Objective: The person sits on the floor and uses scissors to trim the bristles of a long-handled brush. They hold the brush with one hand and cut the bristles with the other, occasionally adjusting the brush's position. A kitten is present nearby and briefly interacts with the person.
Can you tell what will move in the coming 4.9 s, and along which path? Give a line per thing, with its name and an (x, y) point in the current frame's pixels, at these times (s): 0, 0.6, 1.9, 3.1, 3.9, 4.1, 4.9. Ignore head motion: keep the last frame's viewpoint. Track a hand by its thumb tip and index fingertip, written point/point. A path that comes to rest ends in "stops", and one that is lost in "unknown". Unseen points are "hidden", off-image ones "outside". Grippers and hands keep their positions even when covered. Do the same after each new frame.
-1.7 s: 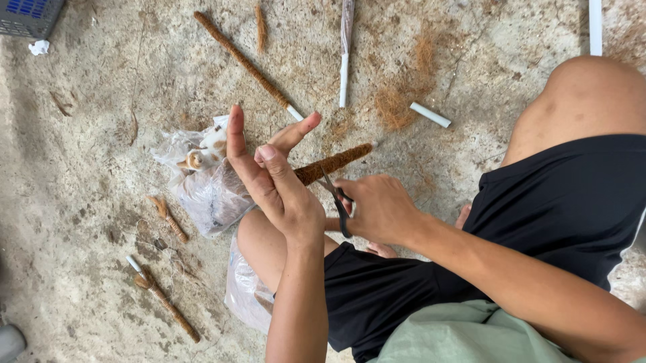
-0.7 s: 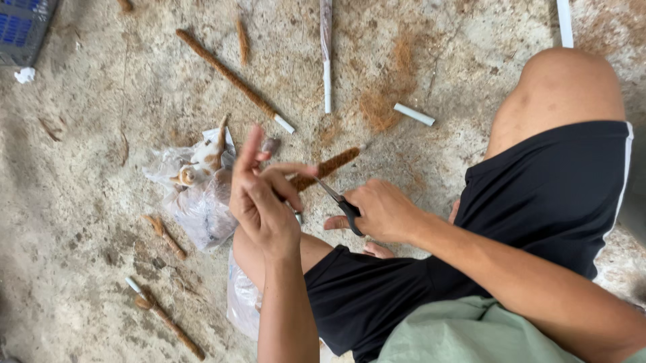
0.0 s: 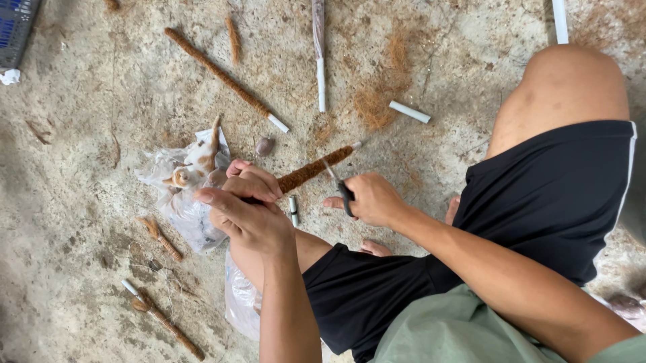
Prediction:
brown coir-wrapped pole with white tip: (293, 180) (293, 181) (290, 185) (292, 179) (290, 174) (288, 174) (280, 177)
black-handled scissors: (341, 187) (340, 191) (345, 188) (361, 174) (355, 179) (357, 175) (349, 177)
left hand: (204, 208)/(263, 206) (210, 202)/(264, 209) (204, 203)/(253, 223) (217, 181)/(259, 214) (197, 182)/(246, 202) (193, 188)/(244, 204) (176, 211)/(225, 213)
right hand: (322, 207)/(358, 213) (323, 215)/(361, 211) (331, 211)/(369, 203) (351, 194)/(381, 192) (339, 195)/(366, 198) (340, 190)/(366, 196) (334, 193)/(363, 194)

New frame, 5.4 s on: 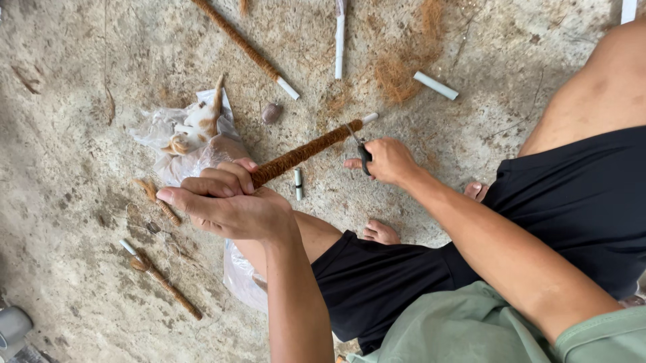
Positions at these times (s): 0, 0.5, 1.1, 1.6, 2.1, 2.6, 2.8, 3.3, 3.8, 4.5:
brown coir-wrapped pole with white tip: (283, 163) (278, 160) (278, 154) (279, 152) (281, 151) (279, 152) (278, 152) (275, 150) (278, 152) (281, 139)
black-handled scissors: (361, 150) (359, 149) (352, 146) (358, 146) (358, 151) (357, 146) (356, 154) (356, 144) (359, 142) (359, 135)
left hand: (164, 203)/(221, 206) (163, 198)/(216, 199) (193, 186)/(206, 184) (198, 184)/(203, 179) (229, 185)/(185, 185) (230, 189)/(182, 185) (192, 183)/(185, 170) (166, 182)/(194, 182) (182, 178)/(202, 188) (189, 160)/(207, 172)
right hand: (345, 167)/(375, 171) (345, 169)/(376, 167) (333, 169)/(369, 165) (338, 163)/(369, 169) (338, 166)/(367, 172) (340, 162)/(370, 167) (337, 170)/(368, 170) (338, 163)/(370, 166) (342, 163)/(375, 156) (348, 163)/(384, 149)

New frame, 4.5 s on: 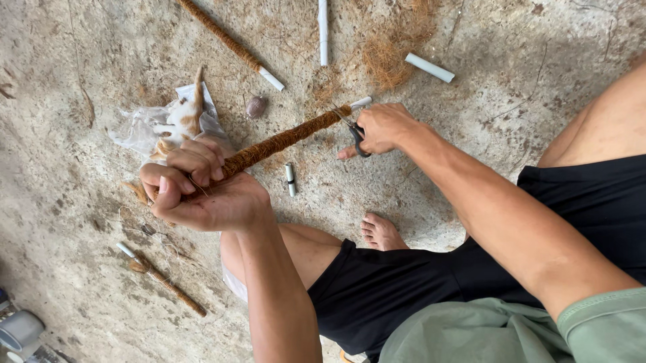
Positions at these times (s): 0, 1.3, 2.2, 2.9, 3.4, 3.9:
brown coir-wrapped pole with white tip: (266, 148) (265, 139) (257, 139) (262, 135) (266, 134) (242, 143)
black-handled scissors: (354, 130) (349, 132) (347, 133) (348, 130) (366, 119) (379, 111)
left hand: (165, 178)/(187, 189) (148, 173)/(182, 182) (143, 180)/(179, 171) (153, 177)/(180, 171) (154, 173)/(182, 168) (245, 119)/(261, 129)
right hand: (344, 160)/(381, 144) (333, 154)/(367, 152) (331, 152)/(365, 154) (335, 163)/(374, 149) (347, 142)/(380, 149) (353, 123)/(379, 132)

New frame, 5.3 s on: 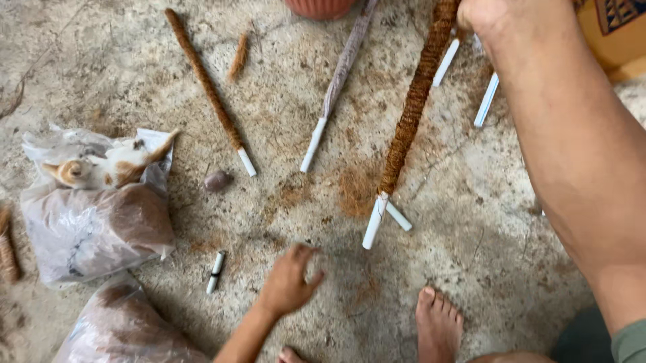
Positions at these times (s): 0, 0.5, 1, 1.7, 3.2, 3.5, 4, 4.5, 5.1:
brown coir-wrapped pole with white tip: hidden hidden (461, 129) (383, 131) (272, 67) (222, 144) (268, 216) (265, 210) (267, 203)
black-handled scissors: hidden hidden hidden (423, 76) (325, 63) (325, 89) (289, 49) (293, 27) (315, 11)
left hand: (327, 268)/(320, 252) (377, 233)/(369, 235) (285, 232)/(276, 224) (383, 205)/(392, 207) (226, 94)/outside (175, 105)/(187, 36) (184, 134)/(220, 72) (184, 125)/(217, 65) (187, 110)/(224, 61)

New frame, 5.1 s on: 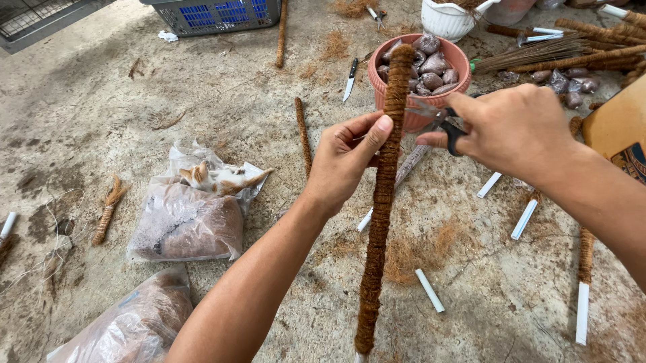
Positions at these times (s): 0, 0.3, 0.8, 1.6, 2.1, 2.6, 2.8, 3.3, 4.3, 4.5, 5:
brown coir-wrapped pole with white tip: (384, 197) (384, 195) (384, 194) (377, 200) (374, 200) (377, 202) (377, 203) (372, 198) (376, 186) (377, 206) (391, 219)
black-handled scissors: (442, 118) (450, 100) (454, 94) (459, 100) (458, 100) (453, 108) (478, 83) (482, 80) (444, 85) (446, 72) (452, 134)
left hand: (387, 126)/(397, 121) (399, 131)/(399, 117) (409, 128)/(403, 114) (418, 131)/(401, 118) (414, 129)/(396, 118) (419, 133)/(394, 121) (422, 141)/(399, 124) (419, 151)/(399, 130) (405, 153)/(388, 132) (405, 168)/(389, 151) (413, 165)/(405, 190)
right hand: (431, 150)/(462, 112) (442, 141)/(463, 62) (483, 127)/(479, 74) (468, 143)/(491, 90) (482, 121)/(491, 95) (471, 130)/(479, 99) (476, 130)/(506, 78) (496, 119)/(516, 76) (404, 96)/(408, 96) (407, 83)/(410, 99) (444, 156)/(479, 136)

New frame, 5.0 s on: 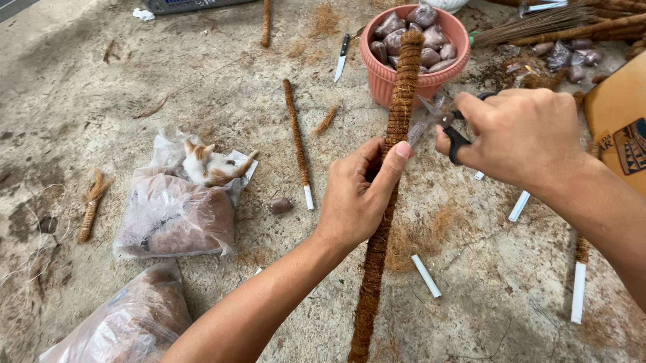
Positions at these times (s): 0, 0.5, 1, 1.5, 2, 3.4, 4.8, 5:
brown coir-wrapped pole with white tip: (384, 207) (383, 203) (380, 201) (374, 198) (363, 202) (400, 174) (391, 165) (394, 166)
black-handled scissors: (446, 117) (439, 116) (447, 111) (452, 107) (450, 106) (474, 64) (438, 139) (453, 123)
left hand: (406, 150)/(398, 177) (408, 144)/(395, 165) (411, 145)/(400, 162) (411, 148)/(390, 143) (399, 147)/(383, 136) (409, 226)/(393, 218) (381, 185)/(403, 197) (385, 186)/(406, 197)
right hand: (438, 140)/(474, 118) (438, 135)/(478, 117) (447, 145)/(492, 119) (470, 152)/(507, 116) (486, 148)/(517, 123) (420, 77)/(432, 84) (448, 156)/(467, 137) (451, 155)/(493, 129)

